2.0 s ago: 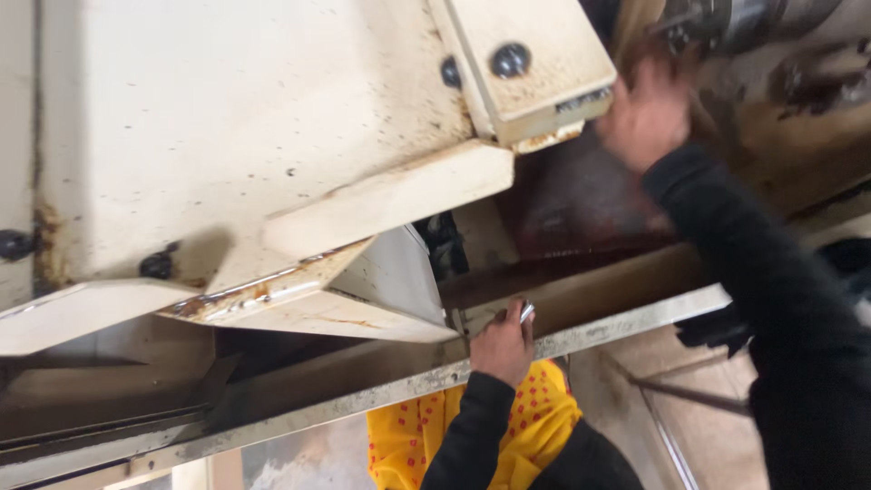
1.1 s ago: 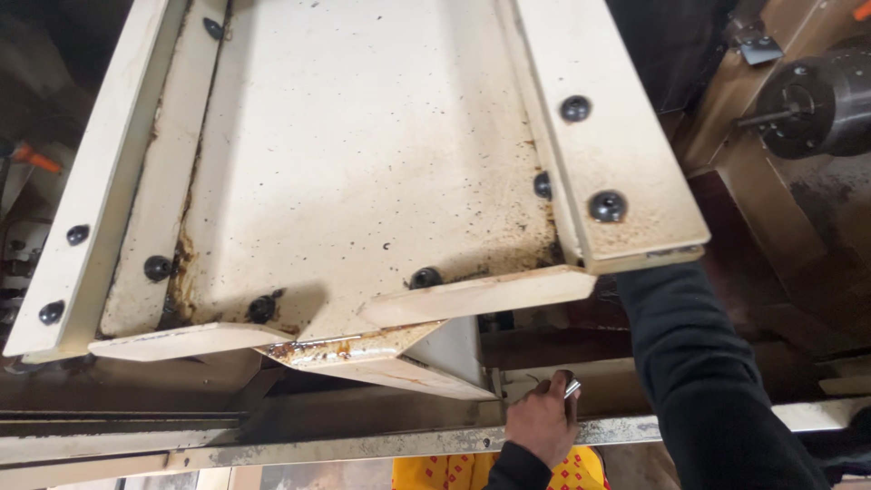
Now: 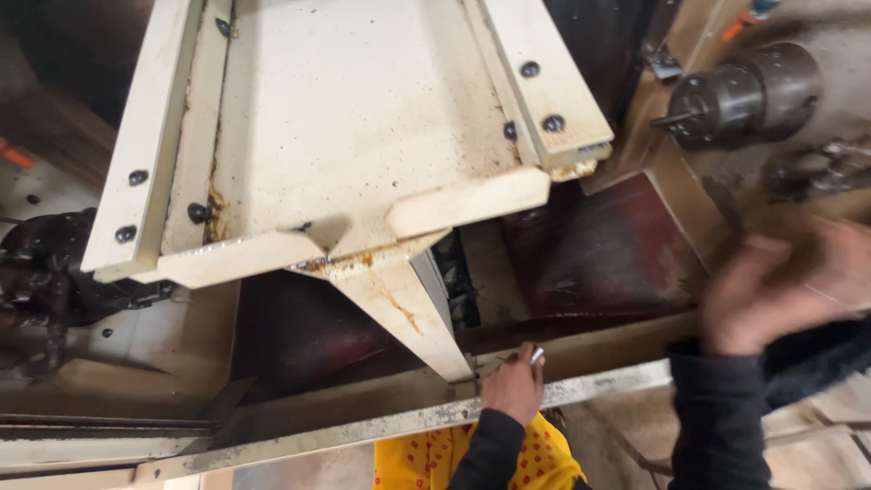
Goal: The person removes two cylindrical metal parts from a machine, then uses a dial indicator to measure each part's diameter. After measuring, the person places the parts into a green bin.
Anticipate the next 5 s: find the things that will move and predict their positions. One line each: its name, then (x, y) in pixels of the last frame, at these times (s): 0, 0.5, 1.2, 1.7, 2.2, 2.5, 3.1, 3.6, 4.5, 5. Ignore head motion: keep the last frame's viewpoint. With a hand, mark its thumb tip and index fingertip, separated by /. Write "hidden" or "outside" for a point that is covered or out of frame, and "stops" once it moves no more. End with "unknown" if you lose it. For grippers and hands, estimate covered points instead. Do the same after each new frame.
cylindrical steel pin: (536, 357) (536, 353) (513, 399) outside outside outside outside (103, 466) (442, 412) (457, 414)
dark cloth rag: (810, 361) (810, 361) (598, 438) (529, 441) (505, 434) (507, 430) (514, 430) (510, 432) (527, 429) (537, 423)
cream sliding machine door with windows: hidden outside outside outside outside outside outside (2, 466) (205, 393) (202, 413)
cream sliding machine door with windows: hidden (848, 297) (720, 276) (541, 340) (494, 347) (501, 338) (539, 336) (532, 352) (541, 329) (519, 381)
left hand: (539, 358)/(530, 349) (540, 357)/(530, 345) (522, 391)/(522, 377) outside outside outside outside (112, 449)/(128, 432) (458, 422)/(453, 395) (467, 428)/(467, 401)

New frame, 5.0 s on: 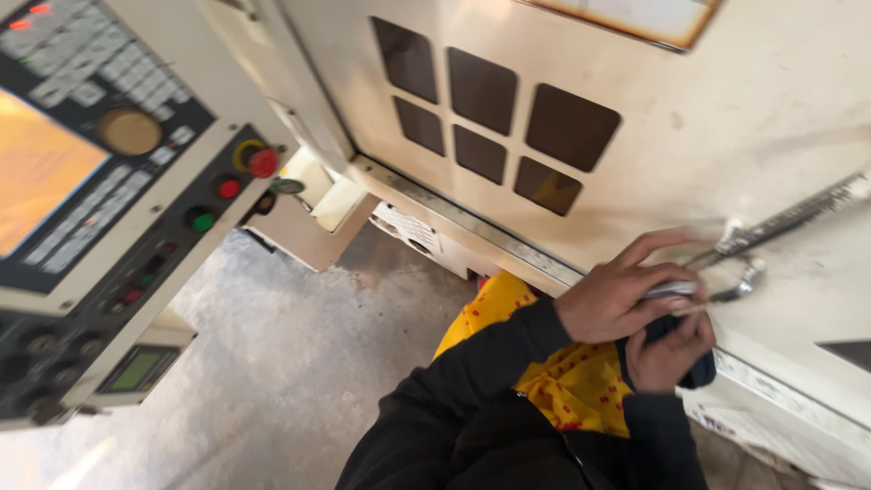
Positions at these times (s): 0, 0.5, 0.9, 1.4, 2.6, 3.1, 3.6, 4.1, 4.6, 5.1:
cylindrical steel pin: (670, 290) (551, 297) (528, 293) (478, 271) (480, 309) (495, 317) (516, 328) (521, 328) (537, 317) (551, 327)
cylindrical steel pin: hidden hidden (547, 296) (559, 299) (525, 326) (538, 337) (553, 340) (559, 344) (558, 351) (533, 350)
dark cloth rag: (680, 354) (668, 337) stops
cream sliding machine door with windows: (558, 129) (534, 143) stops
cream sliding machine door with windows: (810, 299) (758, 319) stops
left hand: (673, 304)/(684, 288) (562, 295)/(572, 299) (534, 308)/(535, 306) (479, 274)/(498, 280) (460, 291)/(507, 282) (475, 307)/(527, 303) (541, 354)/(550, 320) (550, 354)/(556, 327) (518, 324)/(557, 299) (530, 327)/(567, 321)
right hand: (638, 307)/(699, 296) (544, 344)/(539, 321) (543, 320)/(532, 325) (557, 321)/(551, 310) (538, 350)/(536, 325) (553, 363)/(547, 341) (579, 361)/(559, 345) (592, 360)/(574, 353) (556, 365)/(572, 349) (553, 356)/(563, 338)

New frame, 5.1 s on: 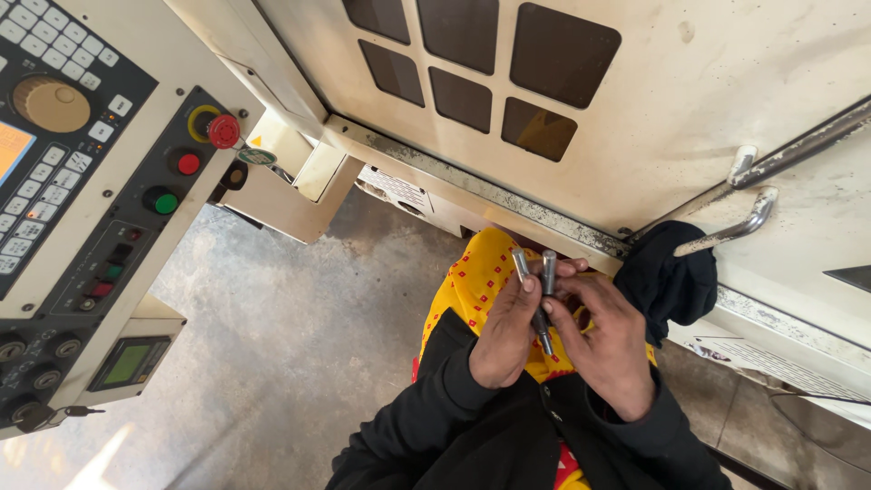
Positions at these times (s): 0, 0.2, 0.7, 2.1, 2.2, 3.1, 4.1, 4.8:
cylindrical steel pin: (548, 275) (576, 285) (547, 302) (555, 308) (565, 307) (585, 276) (549, 280) (599, 344)
cylindrical steel pin: (531, 299) (525, 295) (507, 288) (523, 289) (522, 295) (543, 269) (523, 253) (605, 314)
left hand: (526, 277)/(564, 267) (520, 272)/(557, 266) (473, 263)/(548, 256) (492, 270)/(578, 260) (490, 271)/(579, 262) (546, 281)/(564, 257) (528, 265)/(537, 231) (612, 317)/(632, 310)
right hand: (551, 304)/(561, 285) (572, 295)/(573, 284) (562, 331)/(562, 297) (574, 334)/(581, 317) (583, 336)/(586, 313) (575, 300)/(566, 286) (540, 295)/(542, 284) (598, 342)/(610, 322)

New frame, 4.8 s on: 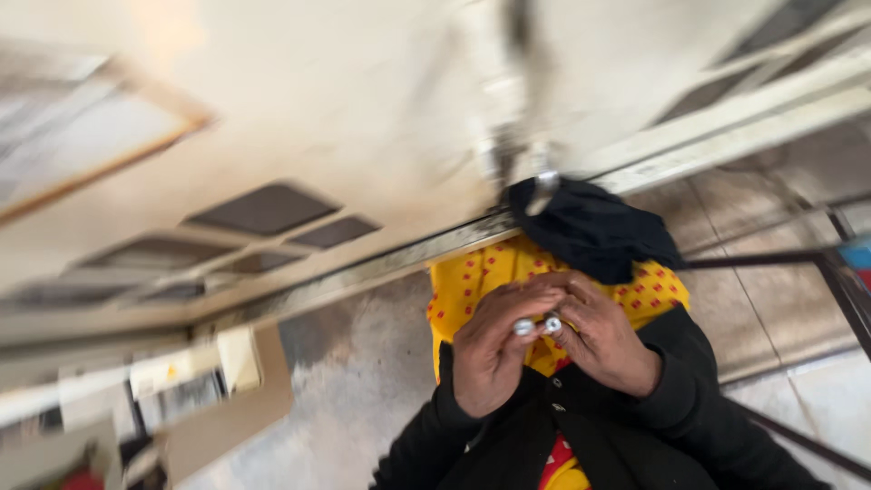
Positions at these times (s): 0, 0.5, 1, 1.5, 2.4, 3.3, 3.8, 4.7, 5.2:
cylindrical steel pin: (551, 327) outside outside outside outside outside outside (604, 305) (586, 245)
cylindrical steel pin: (524, 328) (507, 299) (509, 308) (516, 308) (511, 314) (515, 316) (515, 316) (595, 309) (826, 291)
left hand: (531, 328)/(541, 302) (497, 297)/(499, 267) (496, 299)/(502, 274) (504, 297)/(513, 274) (501, 302)/(510, 280) (504, 303)/(513, 279) (507, 304)/(514, 280) (594, 282)/(606, 268) (611, 232)/(616, 219)
right hand: (549, 325)/(542, 301) outside outside outside outside outside outside (618, 328)/(618, 313) (790, 303)/(797, 286)

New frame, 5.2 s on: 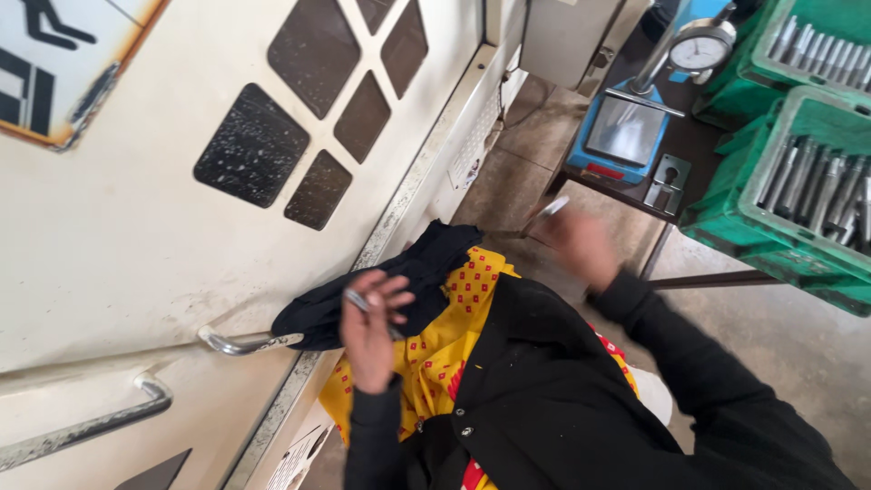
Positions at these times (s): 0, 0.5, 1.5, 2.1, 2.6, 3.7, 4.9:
cylindrical steel pin: (370, 312) (367, 271) stops
cylindrical steel pin: (551, 210) (650, 126) (645, 133) (652, 117) (652, 108) (651, 106) (656, 149)
left hand: (375, 291)/(382, 274) (370, 264)/(365, 249) (371, 268)/(367, 252) stops
right hand: (541, 233)/(535, 219) (630, 138)/(642, 130) (618, 147)/(633, 139) (621, 132)/(635, 126) (622, 122)/(636, 116) (622, 118)/(638, 112) (655, 160)/(664, 153)

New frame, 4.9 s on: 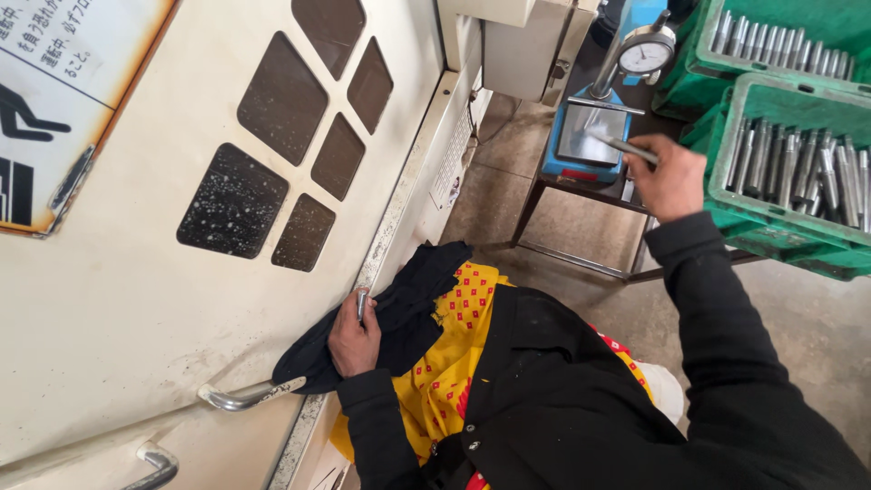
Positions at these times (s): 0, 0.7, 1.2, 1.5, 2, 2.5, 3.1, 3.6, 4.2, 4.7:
cylindrical steel pin: (362, 305) (361, 304) (361, 304) (361, 304) (361, 304) (362, 304) (361, 303) (361, 303) (355, 306) (414, 294)
cylindrical steel pin: (625, 146) (615, 130) (614, 130) (616, 132) (617, 115) (617, 107) (615, 105) (612, 108) (521, 221) (422, 307)
left hand: (367, 300)/(360, 285) (366, 299)/(359, 283) (367, 298)/(359, 282) (367, 298)/(359, 282) (366, 299)/(359, 283) (366, 299)/(357, 283) (366, 301)/(358, 284) (366, 299)/(358, 283) (367, 293)/(368, 288) (412, 286)/(419, 278)
right hand: (626, 156)/(633, 149) (605, 132)/(624, 129) (588, 145)/(599, 138) (588, 149)/(604, 142) (590, 131)/(606, 126) (588, 122)/(606, 117) (588, 119)/(606, 114) (584, 123)/(604, 112) (510, 233)/(517, 227) (452, 331)/(449, 311)

